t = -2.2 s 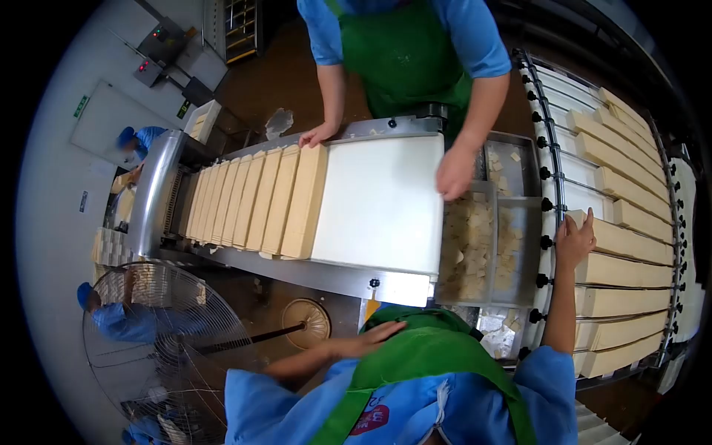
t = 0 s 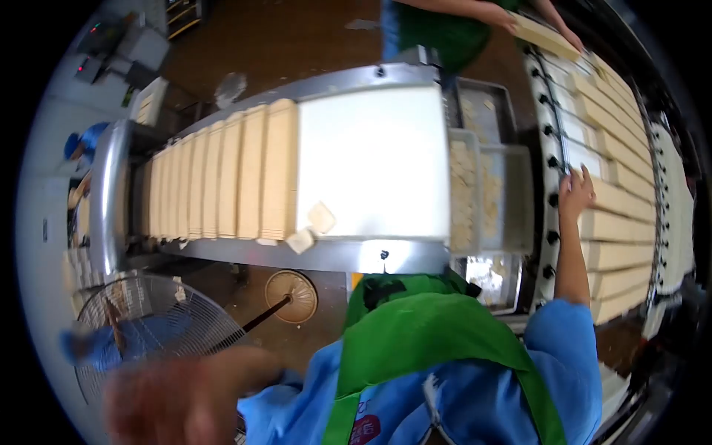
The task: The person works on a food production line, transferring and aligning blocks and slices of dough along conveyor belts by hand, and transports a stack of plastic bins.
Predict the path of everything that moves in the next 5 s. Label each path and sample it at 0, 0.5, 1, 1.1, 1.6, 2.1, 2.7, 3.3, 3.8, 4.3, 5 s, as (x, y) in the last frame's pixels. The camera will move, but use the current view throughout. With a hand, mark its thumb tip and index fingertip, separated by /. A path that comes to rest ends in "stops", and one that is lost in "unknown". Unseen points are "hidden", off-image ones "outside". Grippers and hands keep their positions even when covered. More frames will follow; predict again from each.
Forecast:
long block of stacked dough sheets: (279, 169) (283, 163) (289, 163) (294, 162) (429, 150) (567, 150) (585, 158) (612, 169) stops
small dough offcut: hidden hidden hidden hidden hidden hidden (565, 141) (553, 155) hidden hidden hidden

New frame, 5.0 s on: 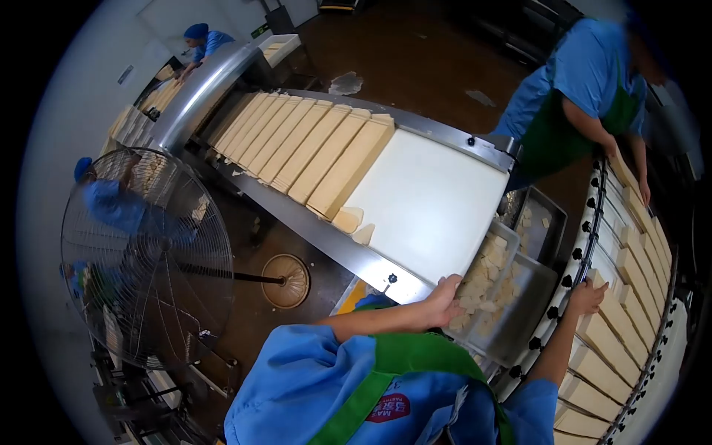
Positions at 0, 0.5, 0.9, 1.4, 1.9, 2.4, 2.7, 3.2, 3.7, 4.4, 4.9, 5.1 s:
long block of stacked dough sheets: (350, 168) (347, 163) (350, 153) (357, 157) (451, 199) (526, 402) (513, 436) (522, 438) (525, 439) (526, 437) (540, 439) (540, 439)
left hand: (458, 273)/(448, 279) (334, 218)/(312, 201) (342, 212)/(321, 190) (349, 213)/(326, 192) (407, 224)/(399, 196) (478, 373)/(501, 373) (463, 417)/(464, 432) (471, 421)/(474, 433) (478, 424)/(481, 435) (491, 425)/(495, 426) (506, 381)/(517, 377) (489, 332)/(506, 307)
right hand: (586, 284)/(589, 277) (539, 245)/(542, 235) (410, 168)/(427, 153) (372, 134)/(395, 122) (482, 189)/(515, 203) (548, 416)/(540, 429) (538, 436)/(531, 439) (543, 436)/(541, 440) (543, 440)/(546, 441) (539, 427)/(545, 437) (535, 391)/(552, 392) (533, 348)/(553, 342)

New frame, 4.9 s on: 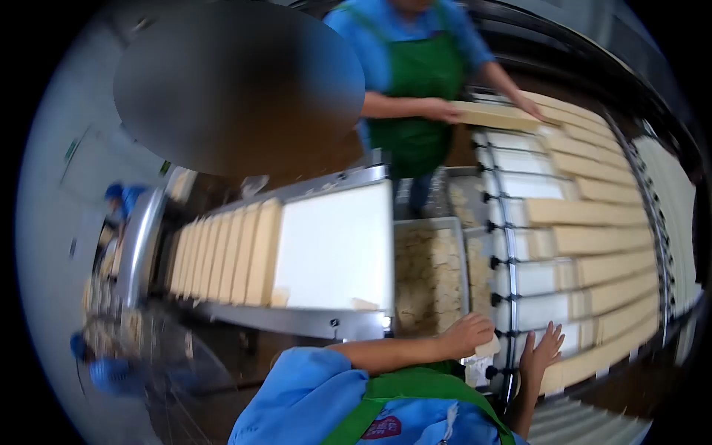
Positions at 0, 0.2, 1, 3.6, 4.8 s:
long block of stacked dough sheets: (263, 253) (263, 253) (293, 250) hidden (567, 341)
left hand: (481, 347)/(488, 338) (433, 317)/(432, 288) (277, 289)/(254, 285) (477, 368)/(492, 343) (504, 362)/(518, 363)
right hand: (531, 334)/(552, 323) (493, 303)/(512, 284) (303, 240)/(311, 220) (578, 315)/(585, 315) (597, 315)/(608, 315)

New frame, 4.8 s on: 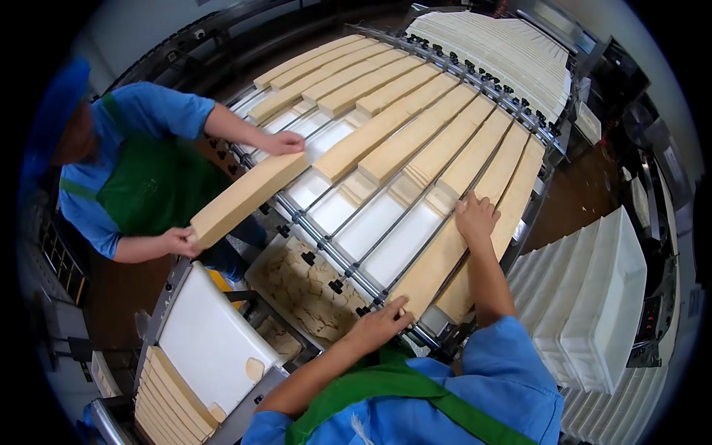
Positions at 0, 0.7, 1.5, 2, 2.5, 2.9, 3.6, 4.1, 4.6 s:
long block of stacked dough sheets: (436, 261) (421, 274) (443, 254) stops
long block of stacked dough sheets: (181, 390) (181, 390) (198, 369) (198, 366) (205, 366) (224, 334) (381, 268) (399, 246) (393, 250)
left hand: (395, 325)/(408, 316) (362, 325)/(365, 317) (218, 412)/(205, 425) (211, 405)/(197, 415) (216, 404)/(204, 408) (221, 376)/(197, 371) (349, 333)/(330, 300) (373, 299)/(361, 269) (351, 295)/(353, 263)
right hand: (458, 203)/(472, 192) (436, 217)/(455, 201) (224, 345)/(213, 322) (162, 363)/(154, 346) (162, 351)/(157, 326) (202, 300)/(218, 273) (421, 200)/(434, 204) (436, 192)/(449, 184) (414, 206)/(437, 190)

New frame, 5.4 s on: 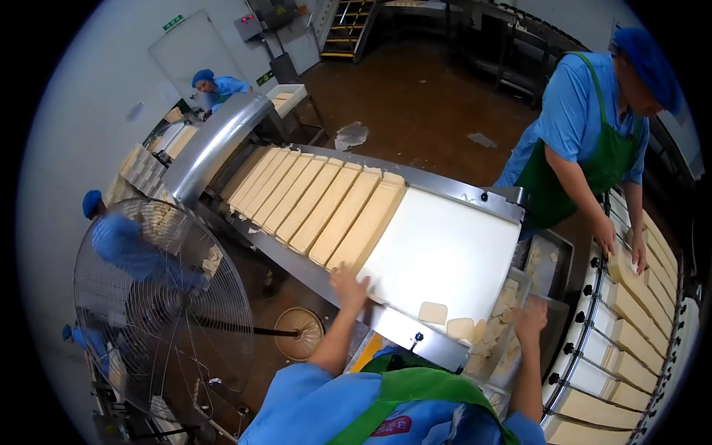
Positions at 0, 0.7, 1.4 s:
long block of stacked dough sheets: (367, 226) (383, 232) (445, 264)
left hand: (366, 280)/(344, 262) (367, 268)/(342, 249) (410, 294)/(398, 266)
right hand: (516, 310)/(530, 299) (388, 198)/(403, 183) (463, 231)/(492, 226)

